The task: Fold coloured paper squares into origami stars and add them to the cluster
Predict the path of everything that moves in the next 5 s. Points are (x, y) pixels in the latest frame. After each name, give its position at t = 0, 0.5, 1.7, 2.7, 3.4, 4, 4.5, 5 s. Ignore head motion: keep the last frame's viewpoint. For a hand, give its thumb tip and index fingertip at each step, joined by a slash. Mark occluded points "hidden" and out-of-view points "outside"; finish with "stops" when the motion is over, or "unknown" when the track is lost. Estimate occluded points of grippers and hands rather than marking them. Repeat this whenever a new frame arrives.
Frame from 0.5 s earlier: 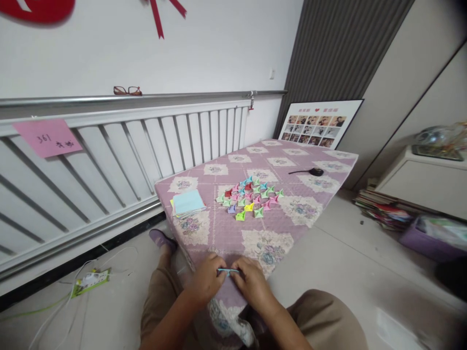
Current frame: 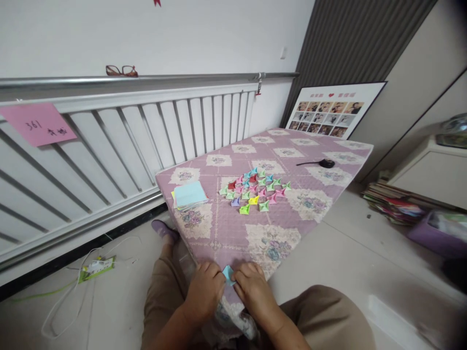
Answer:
light blue origami paper: (228, 273) (227, 273) (226, 269) (227, 272) (227, 270) (226, 267) (224, 266) (227, 263)
left hand: (223, 280)/(222, 283) (218, 276)/(219, 282) (225, 283)/(228, 278) (221, 276)/(224, 277) (220, 274)/(225, 274) (220, 274)/(226, 271) (220, 270)/(226, 264) (223, 267)/(228, 259)
right hand: (234, 279)/(233, 282) (235, 274)/(237, 279) (234, 277)/(226, 270) (234, 276)/(232, 275) (234, 271)/(234, 274) (234, 270)/(232, 274) (236, 268)/(232, 272) (235, 263)/(230, 264)

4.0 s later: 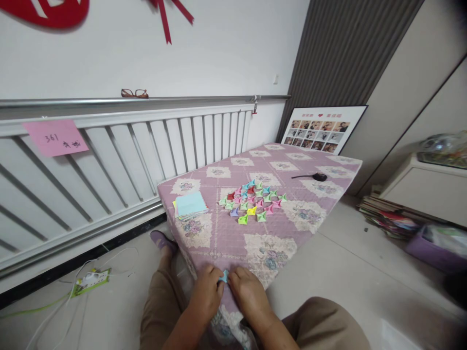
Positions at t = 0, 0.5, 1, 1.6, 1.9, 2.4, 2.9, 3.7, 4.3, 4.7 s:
left hand: (219, 283)/(224, 280) (218, 279)/(225, 273) (222, 276)/(227, 268) (219, 278)/(227, 277) (220, 281)/(228, 282) (223, 291)/(228, 285) (222, 303)/(231, 287) (219, 284)/(227, 285) (222, 281)/(226, 285) (221, 279)/(224, 283)
right hand: (232, 279)/(231, 283) (234, 277)/(231, 281) (233, 272)/(229, 272) (234, 277)/(230, 279) (237, 280)/(232, 284) (235, 287)/(230, 283) (233, 283)/(225, 270) (234, 286)/(226, 280) (232, 285)/(227, 282) (230, 280)/(229, 281)

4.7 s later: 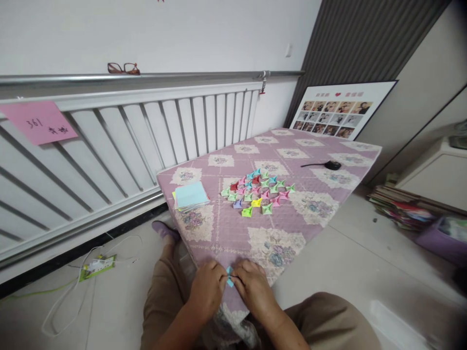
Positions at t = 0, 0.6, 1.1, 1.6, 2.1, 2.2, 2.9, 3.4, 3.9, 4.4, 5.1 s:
left hand: (223, 275)/(226, 279) (223, 272)/(223, 276) (222, 269)/(221, 273) (224, 270)/(224, 269) (226, 278)/(232, 273) (226, 277)/(232, 273) (222, 277)/(232, 274) (223, 276)/(232, 269) (223, 277)/(227, 279) stops

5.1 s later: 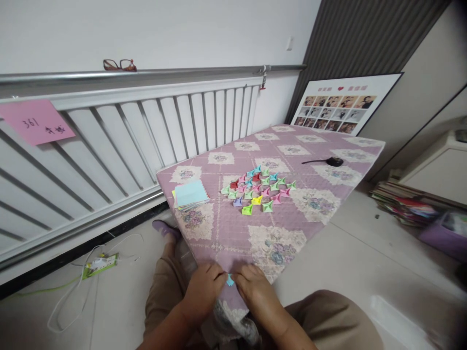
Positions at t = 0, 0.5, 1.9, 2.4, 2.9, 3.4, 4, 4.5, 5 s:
light blue origami paper: (230, 280) (229, 278) (229, 276) (232, 270) (233, 268) (237, 274) (230, 273) (236, 274) (240, 264)
left hand: (224, 281)/(226, 278) (226, 293)/(229, 278) (223, 273)/(228, 277) (221, 269)/(224, 272) (220, 271)/(222, 272) (222, 278)/(231, 270) (222, 277)/(229, 274) (223, 277)/(230, 272) (227, 267)/(232, 267)
right hand: (234, 278)/(231, 279) (236, 290)/(229, 277) (237, 275)/(234, 277) (240, 268)/(239, 274) (245, 268)/(244, 274) (249, 277)/(242, 268) (238, 266)/(233, 269) (249, 272)/(242, 261) (261, 266)/(256, 266)

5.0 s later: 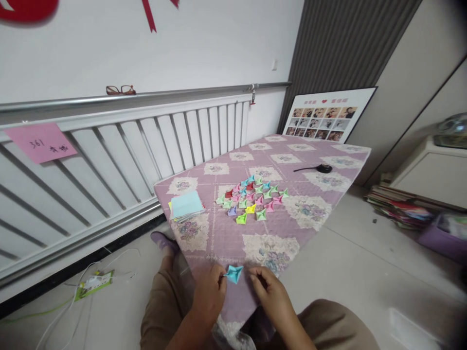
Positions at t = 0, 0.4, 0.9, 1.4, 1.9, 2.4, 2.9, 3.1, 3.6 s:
light blue origami paper: (234, 274) (248, 261) (248, 262) (252, 254) (256, 227) stops
left hand: (221, 278)/(226, 278) (236, 269)/(242, 263) (208, 244)/(208, 235) stops
right hand: (252, 275)/(249, 275) (257, 274)/(253, 275) (256, 271)/(251, 272) (257, 260)/(253, 265) (261, 229)/(259, 235) (259, 229)/(257, 232) (267, 231)/(266, 237) stops

